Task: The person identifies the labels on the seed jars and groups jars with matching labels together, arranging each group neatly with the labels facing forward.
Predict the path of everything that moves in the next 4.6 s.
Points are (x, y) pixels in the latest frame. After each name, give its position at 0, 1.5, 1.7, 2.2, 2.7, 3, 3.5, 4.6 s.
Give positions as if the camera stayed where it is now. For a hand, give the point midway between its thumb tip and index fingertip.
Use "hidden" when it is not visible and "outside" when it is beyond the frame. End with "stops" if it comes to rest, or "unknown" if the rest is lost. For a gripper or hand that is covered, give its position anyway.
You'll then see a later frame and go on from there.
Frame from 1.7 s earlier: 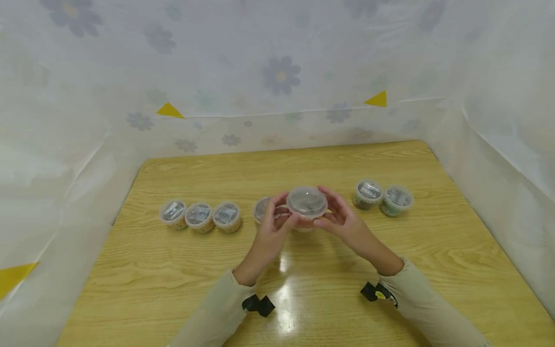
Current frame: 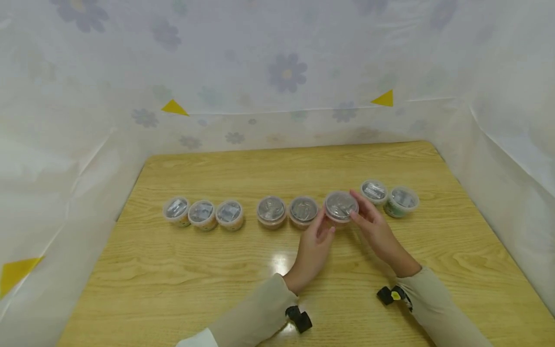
left hand: (332, 215) (328, 221) (327, 220) (331, 227) (356, 234) (366, 225) (369, 214) (365, 203)
right hand: (354, 202) (343, 204) (343, 203) (349, 203) (372, 198) (380, 185) (371, 193) (381, 190)

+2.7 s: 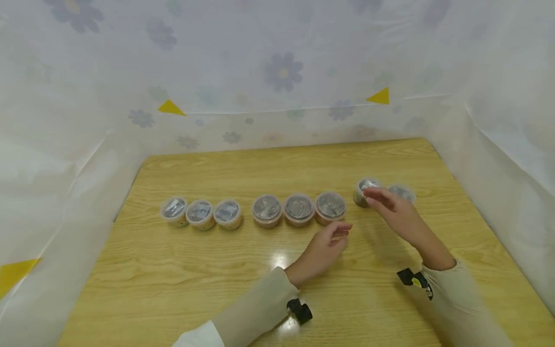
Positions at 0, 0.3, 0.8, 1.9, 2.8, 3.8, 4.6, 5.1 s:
green-labeled seed jar: (368, 192) (368, 192) (369, 193) (371, 199) (347, 201) (344, 199) stops
left hand: (353, 231) (363, 222) (366, 211) (362, 200) (343, 198) (338, 194) (339, 197) (334, 194)
right hand: (369, 196) (376, 182) (368, 190) (377, 188) (360, 184) (363, 185) (356, 190) (359, 189)

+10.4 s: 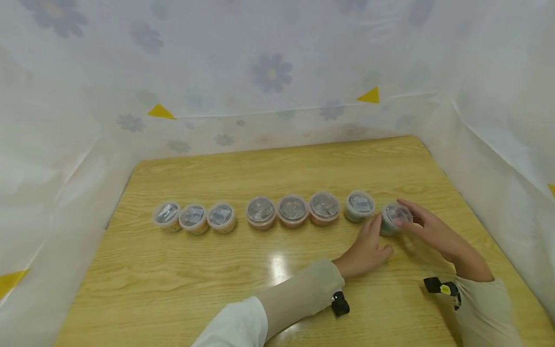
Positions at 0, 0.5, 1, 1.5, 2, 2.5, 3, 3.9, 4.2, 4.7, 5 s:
green-labeled seed jar: (395, 218) (394, 224) (370, 215) (346, 218) (341, 211) (343, 212) (342, 210) (340, 214) (340, 213) (351, 209) (358, 206)
left hand: (389, 228) (391, 229) (369, 220) (347, 219) (336, 208) (340, 209) (339, 208) (341, 209) (339, 208) (341, 207) (349, 207)
right hand: (400, 210) (403, 219) (382, 210) (358, 209) (358, 202) (357, 201) (357, 201) (351, 205) (353, 204) (368, 203) (375, 201)

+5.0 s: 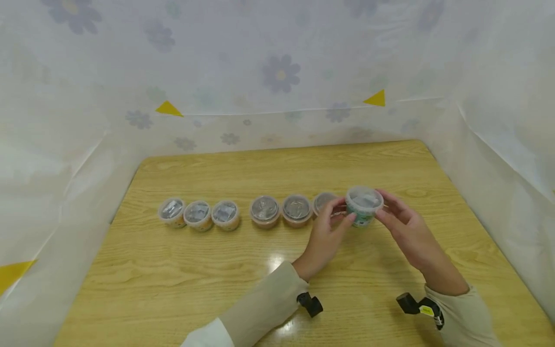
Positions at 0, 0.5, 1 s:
green-labeled seed jar: (363, 206) (388, 207) (398, 209)
left hand: (354, 207) (377, 214) (394, 221)
right hand: (381, 202) (408, 205) (416, 204)

